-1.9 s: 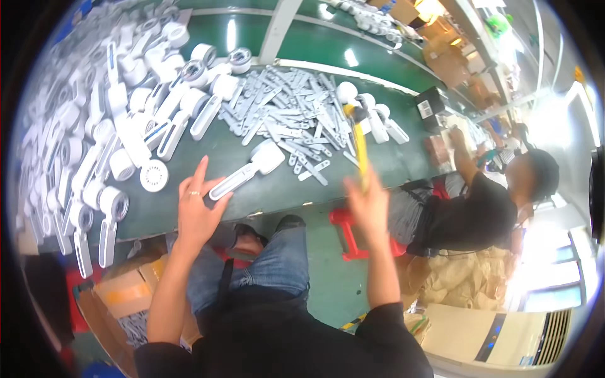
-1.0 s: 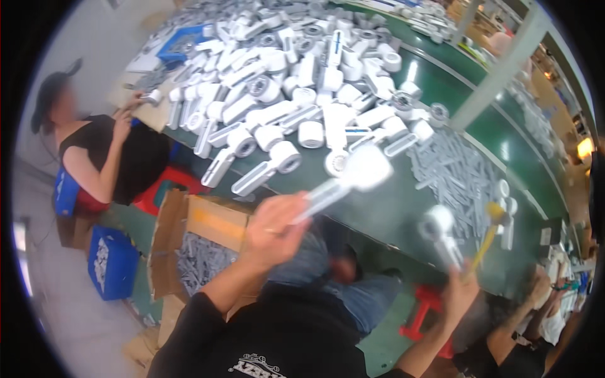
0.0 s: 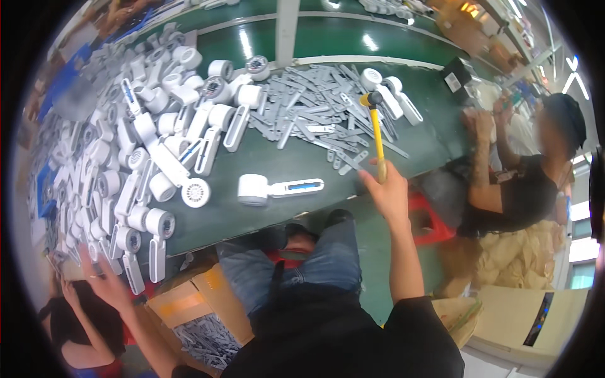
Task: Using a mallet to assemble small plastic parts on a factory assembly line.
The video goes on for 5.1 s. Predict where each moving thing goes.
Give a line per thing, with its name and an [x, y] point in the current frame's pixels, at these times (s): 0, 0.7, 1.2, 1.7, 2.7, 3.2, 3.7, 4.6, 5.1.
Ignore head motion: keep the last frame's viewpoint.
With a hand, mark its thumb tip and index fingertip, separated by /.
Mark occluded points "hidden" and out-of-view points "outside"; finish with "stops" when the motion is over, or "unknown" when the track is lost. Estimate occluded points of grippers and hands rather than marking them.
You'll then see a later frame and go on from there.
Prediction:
yellow-handled mallet: [377, 132] [320, 195] [298, 143] [301, 145] [355, 184] [342, 203] [343, 203] [320, 184] [304, 196]
white handheld fan: [276, 189] [276, 189] [276, 189] [282, 190] [286, 188] [288, 187] [294, 191] [290, 168] [289, 175]
grey plastic cover strip: hidden [314, 224] [292, 186] [298, 187] [304, 186] [303, 185] [303, 195] [277, 177] [271, 187]
left hand: [98, 256]/[83, 244] [313, 218]/[312, 210] [284, 200]/[276, 165] [286, 196]/[286, 187] [289, 194]/[297, 185] [288, 193]/[296, 184] [285, 190]/[299, 183] [270, 194]/[272, 181] [272, 195]/[238, 157]
right hand: [362, 174]/[372, 167] [333, 229]/[334, 227] [310, 181]/[311, 179] [313, 184]/[317, 178] [368, 225]/[364, 201] [360, 241]/[357, 215] [361, 237]/[357, 212] [334, 224]/[333, 195] [328, 236]/[323, 205]

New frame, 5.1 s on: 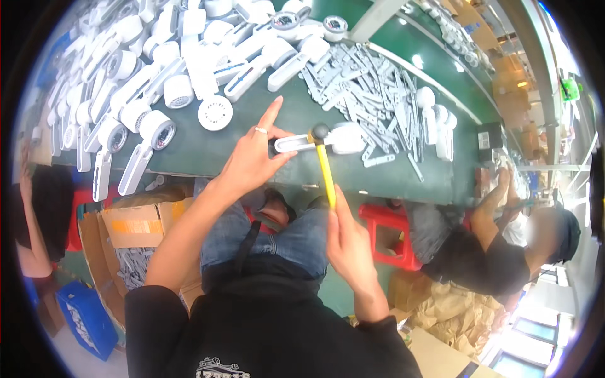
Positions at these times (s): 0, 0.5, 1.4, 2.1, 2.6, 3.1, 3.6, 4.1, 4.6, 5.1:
yellow-handled mallet: [324, 168] [336, 164] [468, 157] [349, 144] [413, 142] [385, 137] [404, 198] [365, 183] [340, 135] [359, 133]
white handheld fan: [321, 141] [325, 139] [302, 131] [57, 130] hidden hidden hidden hidden hidden hidden
white handheld fan: [450, 135] [450, 135] [435, 138] [299, 154] [300, 147] [300, 147] [300, 147] [300, 147] [294, 148] [294, 146]
grey plastic cover strip: [295, 143] [300, 141] [276, 145] hidden hidden hidden hidden hidden hidden hidden
grey plastic cover strip: [379, 161] [379, 161] [379, 161] [379, 161] [379, 161] [373, 156] [362, 205] [320, 202] [313, 154] [316, 154]
left hand: [291, 152]/[278, 97] [291, 153]/[292, 102] [256, 167]/[256, 147] [74, 137]/[70, 134] [113, 163]/[110, 142] [347, 193]/[353, 167] [345, 211]/[350, 205] [306, 194]/[311, 181] [297, 158]/[308, 128] [296, 159]/[308, 120]
right hand: [330, 218]/[338, 186] [335, 213]/[355, 178] [437, 175]/[442, 167] [348, 180]/[354, 165] [391, 170]/[402, 159] [377, 168]/[377, 165] [363, 207]/[361, 199] [335, 208]/[332, 199] [332, 166]/[329, 160] [336, 164]/[332, 159]

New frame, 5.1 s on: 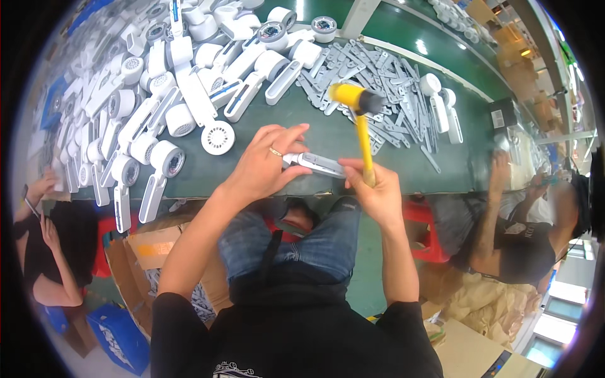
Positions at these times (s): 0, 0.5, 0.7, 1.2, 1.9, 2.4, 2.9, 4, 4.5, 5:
yellow-handled mallet: [363, 135] [345, 133] [348, 130] [368, 130] [347, 122] [360, 132] [377, 190] [375, 186] [379, 175] [332, 177]
white handheld fan: [298, 160] [302, 160] [302, 160] [302, 160] [304, 161] [314, 162] [313, 161] [339, 149] stops
grey plastic cover strip: [321, 163] [321, 163] [321, 164] [322, 164] [323, 164] [331, 165] [332, 166] [317, 152] [314, 149] [311, 151]
left hand: [303, 171]/[308, 131] [306, 172]/[314, 150] [304, 172]/[310, 144] [305, 171]/[307, 133] [305, 169]/[317, 161] [310, 170]/[324, 166] [310, 169]/[325, 165] [306, 166]/[314, 131] [307, 159]/[285, 103] [312, 162]/[282, 103]
right hand: [344, 170]/[340, 165] [342, 168]/[339, 164] [344, 168]/[340, 165] [346, 170]/[340, 165] [341, 166]/[339, 160] [340, 166]/[333, 165] [379, 235]/[382, 206] [377, 233]/[379, 203] [369, 225]/[379, 193] [344, 230]/[346, 194]

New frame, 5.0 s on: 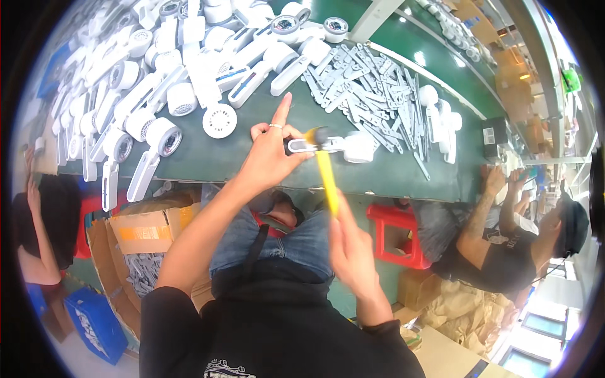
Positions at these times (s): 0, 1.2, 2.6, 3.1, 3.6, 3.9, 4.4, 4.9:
yellow-handled mallet: [326, 172] [425, 141] [420, 145] [374, 155] [387, 168] [376, 168] [351, 131] [359, 126]
white handheld fan: [333, 146] [85, 152] hidden hidden hidden hidden hidden hidden
white handheld fan: [454, 135] [374, 142] [303, 144] [303, 144] [303, 144] [303, 144] [303, 146] [313, 148]
grey plastic cover strip: [307, 146] [82, 183] hidden hidden hidden hidden hidden hidden
grey plastic cover strip: hidden hidden [368, 129] [328, 170] [328, 183] [321, 185] [322, 151] [330, 154]
left hand: [305, 157]/[284, 95] [89, 200]/[71, 190] [348, 125]/[353, 122] [342, 180]/[345, 166] [332, 192]/[334, 174] [328, 190]/[326, 174] [307, 158]/[313, 126] [309, 158]/[315, 148]
right hand: [334, 225]/[338, 190] [409, 173]/[411, 187] [400, 156]/[394, 151] [355, 179]/[341, 173] [348, 196]/[347, 195] [343, 196]/[340, 189] [344, 160]/[341, 154] [344, 155]/[337, 154]

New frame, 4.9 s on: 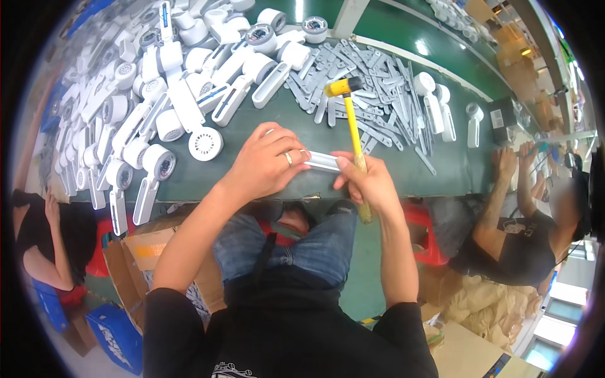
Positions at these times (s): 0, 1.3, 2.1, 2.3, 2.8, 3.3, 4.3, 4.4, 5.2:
yellow-handled mallet: [353, 128] [366, 203] [387, 191] [363, 179] [352, 170] [329, 182] [512, 148] [506, 147] [340, 133]
white handheld fan: [304, 157] [299, 161] [311, 148] [313, 145] [313, 145] [307, 150] [271, 178] [178, 178] hidden
white handheld fan: [474, 124] [474, 124] [474, 124] [474, 124] [474, 124] [474, 124] [491, 122] [470, 126] [292, 157]
grey plastic cover strip: [323, 161] [322, 168] [292, 158] [297, 150] [297, 150] [288, 155] [250, 192] [161, 205] hidden
left hand: [302, 167]/[305, 157] [302, 175]/[315, 170] [286, 175]/[296, 155] [286, 169]/[291, 152] [285, 166]/[292, 154] [285, 167]/[264, 114] [229, 211]/[229, 204] [159, 233]/[148, 225] [57, 186]/[50, 186]
right hand: [338, 160]/[333, 158] [367, 246]/[372, 216] [373, 243]/[382, 209] [363, 232]/[360, 202] [350, 223]/[350, 197] [335, 232]/[334, 201] [487, 156]/[487, 155] [473, 162]/[474, 156] [343, 174]/[352, 151]

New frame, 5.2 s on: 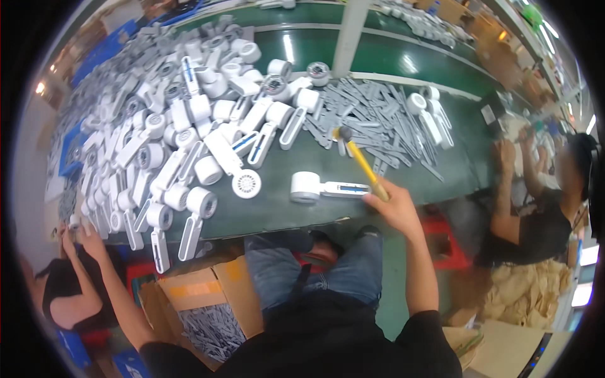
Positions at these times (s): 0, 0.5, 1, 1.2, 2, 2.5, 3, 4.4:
yellow-handled mallet: [362, 163] [436, 150] [434, 151] [411, 148] [355, 147] [367, 152] [405, 212] [389, 201]
white handheld fan: [326, 188] [336, 189] [336, 189] [336, 189] [331, 188] [336, 188] [341, 188] [336, 177]
grey plastic cover strip: hidden hidden [379, 155] [369, 180] [347, 189] [350, 190] [358, 189] [324, 185]
left hand: [88, 220]/[80, 220] [358, 173]/[352, 164] [362, 156]/[361, 152] [350, 170]/[347, 171] [336, 197]/[334, 188] [344, 196]/[352, 189] [346, 194]/[355, 191] [318, 201]/[320, 186]
right hand: [370, 198]/[375, 177] [415, 170]/[410, 167] [413, 171]/[407, 167] [394, 184]/[390, 173] [359, 189]/[361, 183] [361, 189]/[360, 192] [406, 254]/[406, 229] [397, 252]/[400, 222]

